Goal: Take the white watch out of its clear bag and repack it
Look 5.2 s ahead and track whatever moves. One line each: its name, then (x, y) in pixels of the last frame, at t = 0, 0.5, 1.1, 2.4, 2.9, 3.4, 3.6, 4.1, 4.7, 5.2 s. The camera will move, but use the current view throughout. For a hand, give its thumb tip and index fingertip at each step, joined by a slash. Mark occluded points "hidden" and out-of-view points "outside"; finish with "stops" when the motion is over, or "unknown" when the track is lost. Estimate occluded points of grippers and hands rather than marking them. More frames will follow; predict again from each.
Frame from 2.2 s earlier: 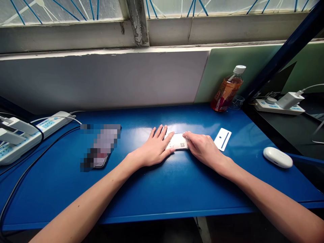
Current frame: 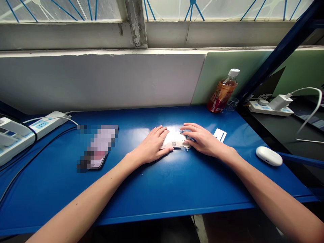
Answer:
white wristwatch: hidden (185, 140) (188, 139) (187, 123) (185, 135) (181, 118) (172, 119) (174, 124) (175, 124) (177, 123)
clear plastic bag with white label: (175, 140) (174, 140) (174, 140) (173, 140) (165, 139) stops
left hand: (173, 150)/(172, 133) (172, 150)/(170, 133) (171, 150)/(169, 132) (171, 144)/(167, 122) (175, 143)/(177, 136) (177, 142)/(180, 150) (182, 140)/(185, 146) (180, 142)/(185, 151) (181, 142)/(185, 152) (182, 142)/(186, 154)
right hand: (185, 141)/(181, 139) (187, 145)/(183, 134) (185, 146)/(185, 139) (194, 128)/(189, 120) (186, 139)/(181, 133) (176, 116)/(172, 122) (173, 110)/(161, 114) (178, 114)/(162, 121) (177, 116)/(162, 122) (176, 119)/(162, 122)

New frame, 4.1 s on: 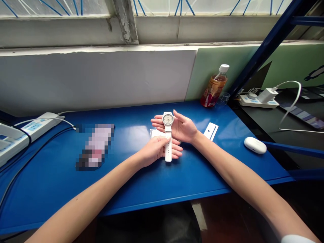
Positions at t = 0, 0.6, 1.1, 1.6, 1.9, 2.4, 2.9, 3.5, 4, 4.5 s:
left hand: (174, 137)/(179, 145) (175, 136)/(179, 146) (176, 137)/(180, 148) (176, 137)/(180, 147) (180, 140)/(183, 150) (173, 139)/(178, 146) (174, 140)/(180, 149) (175, 138)/(179, 146) (174, 138)/(179, 146) (174, 135)/(178, 141)
right hand: (172, 111)/(156, 117) (171, 112)/(156, 118) (170, 115)/(156, 119) (173, 110)/(155, 120) (172, 112)/(157, 120) (170, 115)/(156, 122) (171, 121)/(155, 121) (172, 117)/(155, 122) (171, 114)/(155, 119) (171, 109)/(167, 115)

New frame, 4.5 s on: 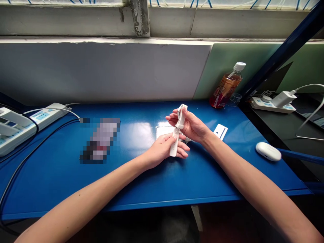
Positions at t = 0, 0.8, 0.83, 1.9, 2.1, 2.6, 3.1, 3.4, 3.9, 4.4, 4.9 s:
white wristwatch: (180, 117) (180, 116) (180, 116) (178, 118) (178, 117) (193, 108) (180, 124) (179, 126) (179, 128) stops
left hand: (183, 134)/(185, 140) (186, 139)/(188, 145) (185, 139)/(188, 145) (184, 140)/(187, 144) (184, 140)/(187, 143) (170, 132)/(184, 132) (185, 139)/(186, 137) (189, 143)/(190, 145) (187, 138)/(189, 144) stops
right hand: (180, 106)/(175, 112) (176, 121)/(165, 116) (176, 120)/(165, 115) (182, 107)/(163, 119) (181, 109)/(163, 118) (199, 96)/(198, 98) (178, 112)/(170, 119) (187, 101)/(166, 114) (188, 101)/(166, 114) (190, 100)/(165, 116) (180, 105)/(163, 120)

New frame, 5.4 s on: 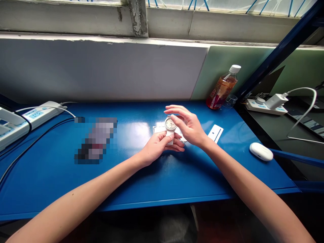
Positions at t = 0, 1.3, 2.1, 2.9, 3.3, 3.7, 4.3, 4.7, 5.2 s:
white wristwatch: (171, 125) (184, 132) (184, 134) (185, 136) (184, 138) stops
clear plastic bag with white label: (163, 131) (172, 133) (173, 132) stops
left hand: (179, 134)/(182, 140) (173, 144)/(172, 127) (173, 143)/(173, 130) (175, 145)/(174, 131) (175, 144)/(173, 132) (175, 147)/(173, 129) stops
right hand: (173, 116)/(166, 114) (192, 125)/(189, 127) (188, 128)/(188, 128) (189, 131)/(182, 128) (187, 136)/(177, 124) (187, 130)/(181, 124) (185, 132)/(180, 125) (183, 139)/(180, 136) (185, 136)/(179, 136)

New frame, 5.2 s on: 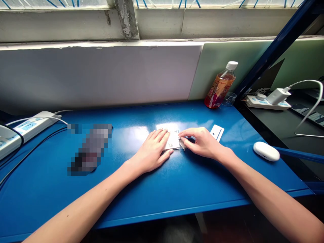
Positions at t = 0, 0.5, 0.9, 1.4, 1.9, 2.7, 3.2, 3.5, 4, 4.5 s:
right hand: (183, 139)/(178, 140) (182, 138)/(179, 142) (182, 137)/(179, 142) (182, 142)/(177, 146) (187, 142)/(179, 147) (186, 147)/(176, 142) (181, 144)/(176, 144) (181, 145)/(172, 143) (177, 164)/(173, 141) (178, 155)/(173, 139)

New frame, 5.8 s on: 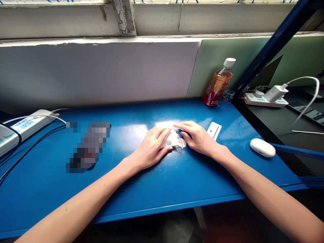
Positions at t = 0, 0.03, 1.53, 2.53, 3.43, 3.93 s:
white wristwatch: (180, 142) (180, 142) (177, 134) (175, 141) stops
left hand: (172, 148)/(173, 130) (172, 147)/(173, 129) (172, 149)/(169, 121) (174, 160)/(171, 130) (173, 161)/(169, 128) (173, 161)/(168, 129)
right hand: (183, 132)/(173, 127) (183, 132)/(172, 127) (182, 125)/(180, 125) (180, 137)/(175, 130) (182, 156)/(176, 127) (185, 156)/(178, 126)

